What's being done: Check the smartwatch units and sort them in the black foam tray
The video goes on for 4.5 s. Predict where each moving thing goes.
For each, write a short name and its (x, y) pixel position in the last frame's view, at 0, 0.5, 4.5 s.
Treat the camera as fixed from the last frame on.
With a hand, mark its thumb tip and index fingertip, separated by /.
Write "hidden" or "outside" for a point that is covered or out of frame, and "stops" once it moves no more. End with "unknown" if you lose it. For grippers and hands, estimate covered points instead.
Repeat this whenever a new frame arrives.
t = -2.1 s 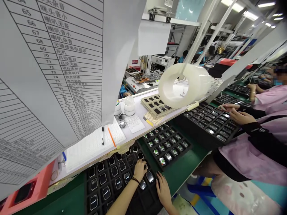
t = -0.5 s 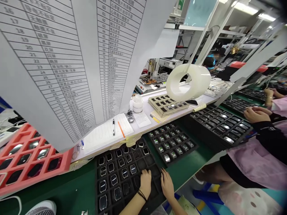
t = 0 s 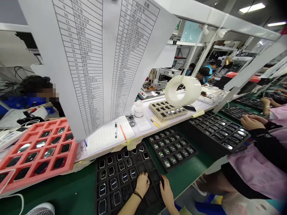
stack of silver smartwatch units: (146, 176) (150, 210) (149, 205)
left hand: (147, 184)/(148, 177) outside/(154, 200) outside
right hand: (161, 181)/(160, 177) (150, 205)/(148, 204) (145, 204)/(144, 205)

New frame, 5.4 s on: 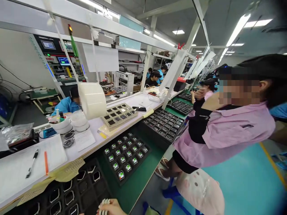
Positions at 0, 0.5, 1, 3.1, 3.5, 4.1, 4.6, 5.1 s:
right hand: (99, 209)/(101, 207) (99, 211)/(101, 208) (95, 205)/(97, 203) unknown

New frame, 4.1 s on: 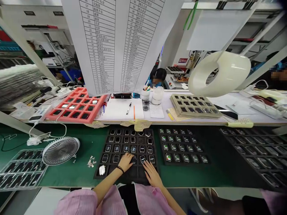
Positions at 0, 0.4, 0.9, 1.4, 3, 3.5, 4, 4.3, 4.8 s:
stack of purple smartwatch units: (133, 159) (128, 157) (126, 156) (115, 161) (106, 158) (105, 160) (111, 164) (110, 170) (94, 175)
left hand: (132, 163)/(135, 157) (129, 161)/(131, 153) (123, 164)/(128, 160) (113, 165)/(118, 160) (102, 163)/(109, 158) (102, 164)/(109, 158) (112, 169)/(112, 156) (107, 179)/(109, 163) (89, 177)/(92, 168)
right hand: (146, 172)/(142, 164) (148, 173)/(145, 171) (148, 173)/(145, 173) (147, 174)/(145, 174) unknown

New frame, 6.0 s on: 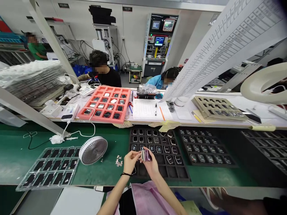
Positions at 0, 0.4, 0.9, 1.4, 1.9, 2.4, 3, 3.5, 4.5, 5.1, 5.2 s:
stack of purple smartwatch units: (146, 155) (143, 158) (142, 160) (143, 162) (148, 162) (146, 162) (144, 158) (145, 156) (142, 158) stops
left hand: (141, 154)/(139, 155) (140, 154)/(139, 154) (138, 154)/(142, 156) (134, 155)/(137, 156) (119, 157)/(119, 156) (124, 156)/(123, 156) (140, 155)/(141, 154) (142, 158)/(143, 152) (129, 155)/(130, 155) (139, 153)/(140, 152) (139, 154)/(141, 151)
right hand: (149, 150)/(144, 148) (144, 154)/(142, 150) (145, 155)/(142, 153) (147, 156)/(143, 154) (151, 157)/(147, 155) (149, 156)/(145, 154) (147, 153)/(143, 150) (147, 153)/(145, 148) (145, 152)/(143, 149) stops

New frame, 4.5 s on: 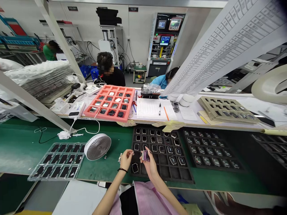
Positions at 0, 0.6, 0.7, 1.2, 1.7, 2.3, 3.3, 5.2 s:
stack of purple smartwatch units: (145, 156) (145, 154) (145, 155) (143, 158) (144, 158) (143, 158) (147, 153) (157, 166)
left hand: (132, 153)/(133, 153) (142, 151)/(143, 150) (142, 152)/(144, 150) (133, 159)/(135, 156) (122, 165)/(124, 163) (141, 155)/(141, 152) (144, 162)/(144, 150) unknown

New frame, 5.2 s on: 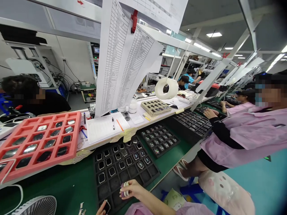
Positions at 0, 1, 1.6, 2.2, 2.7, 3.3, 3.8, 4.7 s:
stack of purple smartwatch units: (125, 189) (133, 181) (132, 186) (121, 186) (121, 184) (125, 178) hidden hidden
right hand: (120, 191)/(122, 189) (128, 182)/(130, 181) (127, 185)/(128, 184) (117, 185)/(118, 183) (117, 184)/(118, 182) (127, 169)/(125, 175) (130, 171)/(127, 168) (124, 188)/(121, 179)

